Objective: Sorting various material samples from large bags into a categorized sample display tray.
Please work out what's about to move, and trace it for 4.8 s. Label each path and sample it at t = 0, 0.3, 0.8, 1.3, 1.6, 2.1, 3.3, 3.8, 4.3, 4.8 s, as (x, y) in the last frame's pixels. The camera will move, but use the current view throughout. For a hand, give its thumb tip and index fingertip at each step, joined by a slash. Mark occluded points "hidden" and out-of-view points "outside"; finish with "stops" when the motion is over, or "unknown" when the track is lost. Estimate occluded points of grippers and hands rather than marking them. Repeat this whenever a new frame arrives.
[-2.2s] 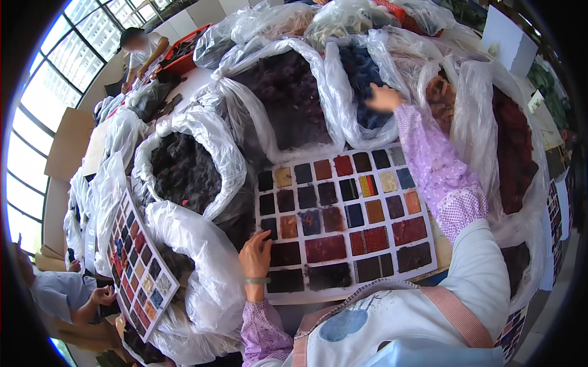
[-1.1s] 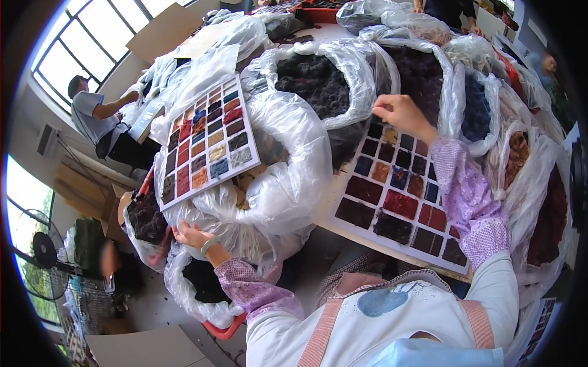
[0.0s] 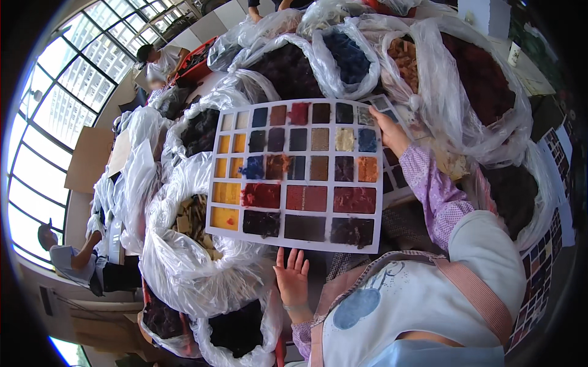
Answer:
white swatch sample card: (296, 172) (345, 165) (346, 164) (344, 161) (339, 160) stops
small black swatch: hidden hidden hidden hidden hidden hidden (255, 313) (208, 302) (279, 133) (278, 134)
left hand: (271, 267)/(280, 249) (286, 249)/(300, 235) (301, 243)/(274, 238) (297, 234)/(281, 232) (294, 229)/(279, 225) (286, 254)/(277, 247) (258, 309)/(250, 309) (209, 305)/(204, 300) (274, 137)/(279, 129) (281, 144)/(283, 133)
right hand: (368, 106)/(361, 112) (406, 100)/(401, 106) (382, 95)/(385, 98) (386, 106)/(387, 97) (385, 108)/(387, 97) (345, 110)/(342, 97) (211, 225)/(211, 219) (297, 117)/(290, 116) (295, 129)/(290, 128) (296, 135)/(294, 125)

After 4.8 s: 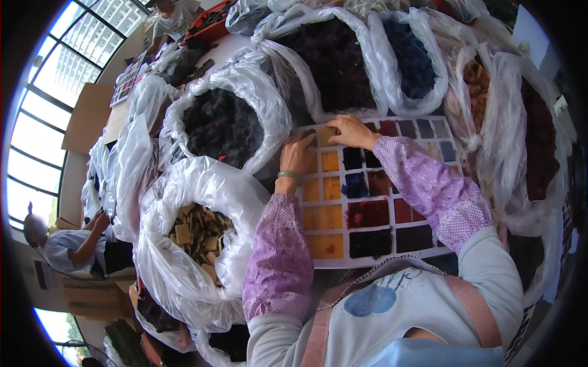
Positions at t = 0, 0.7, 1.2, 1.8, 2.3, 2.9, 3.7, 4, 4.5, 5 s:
dark gray swatch: hidden hidden hidden (213, 124) (283, 153) (310, 160) (311, 162) (309, 159) (307, 159) hidden
dark purple swatch: hidden hidden hidden (355, 57) (331, 140) (329, 162) stops
left hand: (310, 148)/(314, 135) (318, 160)/(319, 153) (225, 137)/(224, 134) (219, 129)/(209, 124) (286, 159)/(285, 141) (312, 170)/(315, 153) (312, 173)/(317, 157) (315, 173)/(315, 163) (308, 170)/(306, 164) (372, 70)/(378, 67)
right hand: (330, 140)/(329, 126) (322, 86)/(323, 82) (331, 60)/(331, 54) (355, 63)/(356, 57) (341, 142)/(337, 135) (339, 172)/(336, 159) (332, 165)/(329, 155) (328, 167)/(322, 152) (381, 128)/(380, 124) (473, 66)/(476, 58)

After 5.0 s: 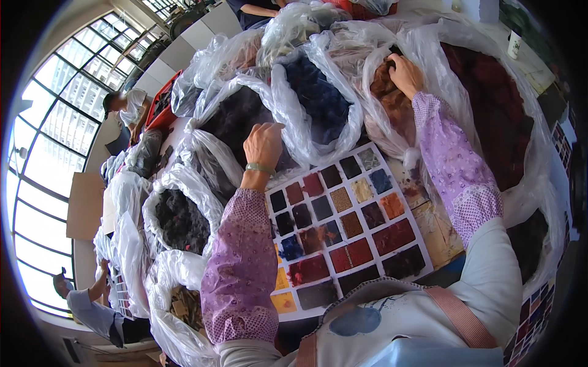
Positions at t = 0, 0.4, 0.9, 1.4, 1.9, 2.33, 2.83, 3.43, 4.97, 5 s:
small blue swatch: hidden (308, 74) (277, 99) (251, 256) (259, 255) (254, 254) (259, 258) stops
small orange swatch: hidden (392, 64) (410, 78) (283, 250) (271, 250) (268, 251) (275, 252) stops
left hand: (276, 133)/(281, 127) (317, 85)/(317, 83) (277, 102)/(270, 96) (245, 253)/(245, 243) (258, 252)/(258, 243) (263, 262)/(261, 256) (267, 236)/(268, 232) (495, 139)/(512, 137) (266, 282)/(255, 263) (267, 282)/(256, 263)
right hand: (392, 65)/(393, 53) (407, 78)/(400, 68) (414, 78)/(411, 70) (293, 249)/(291, 248) (280, 256)/(280, 253) (274, 258)/(272, 254) (508, 239)/(518, 227) (510, 263)/(519, 250) (312, 296)/(306, 297) (309, 298)/(303, 299)

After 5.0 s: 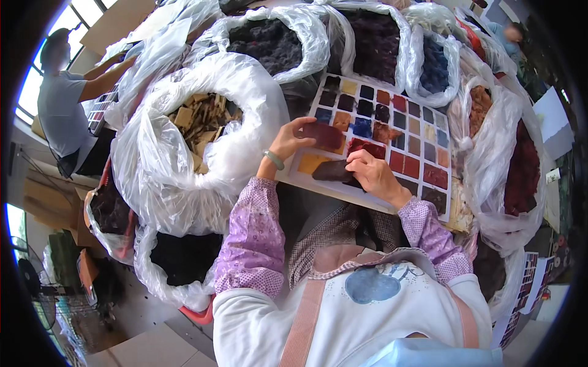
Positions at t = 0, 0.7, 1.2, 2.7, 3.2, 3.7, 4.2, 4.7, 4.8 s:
large dark brown swatch: (334, 171) (368, 159) (380, 155) (325, 167) (322, 167) (322, 167) (322, 167) hidden hidden
left hand: (314, 141)/(315, 120) (316, 145)/(324, 136) (324, 167)/(326, 159) (326, 166)/(317, 136) (318, 151)/(313, 130) (337, 164)/(333, 139) (328, 186)/(324, 146) (305, 187)/(307, 153) (304, 184)/(305, 152)
right hand: (355, 173)/(353, 167) (385, 166)/(389, 160) (394, 167)/(399, 161) (332, 171)/(339, 145) (355, 168)/(361, 145) (376, 194)/(391, 167) (417, 192)/(438, 176) (435, 195)/(447, 188) (435, 194)/(447, 186)

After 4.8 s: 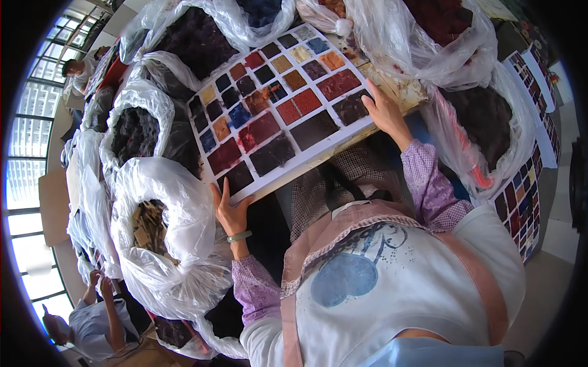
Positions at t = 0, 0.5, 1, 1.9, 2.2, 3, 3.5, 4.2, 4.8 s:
white swatch sample card: (278, 108) (285, 106) (280, 108) (278, 109) (289, 111) (544, 238) (523, 232) (520, 238) (518, 232)
left hand: (250, 199)/(225, 178) (212, 179)/(208, 173) (212, 178)/(206, 173) (210, 174)/(214, 175) (201, 175)/(207, 173) (465, 160)/(467, 151) (505, 175)/(503, 168) (475, 195)/(499, 179) (474, 194)/(492, 177)
right hand: (364, 98)/(369, 79) (362, 69)/(363, 73) (355, 76)/(363, 78) (350, 59)/(357, 65) (359, 60)/(362, 71) (533, 285)/(532, 279) (524, 276)/(521, 275) (487, 288)/(505, 292) (485, 287)/(495, 286)

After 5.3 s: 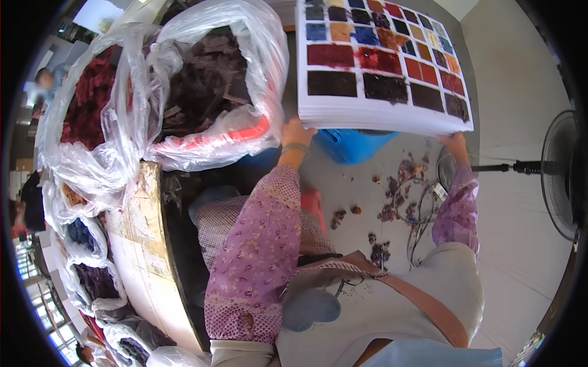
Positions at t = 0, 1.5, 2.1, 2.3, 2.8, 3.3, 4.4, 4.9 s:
white swatch sample card: (381, 60) (278, 44) (278, 44) (278, 44) (278, 44) (278, 44) hidden hidden
left hand: (315, 133)/(300, 111) (186, 332)/(175, 327) (152, 343)/(148, 330) (144, 333)/(138, 322) (155, 350)/(144, 344) outside outside outside
right hand: (440, 139)/(448, 130) (169, 263)/(174, 260) (175, 274)/(179, 271) (176, 275)/(181, 271) (177, 285)/(183, 278) (181, 298)/(183, 291) outside outside

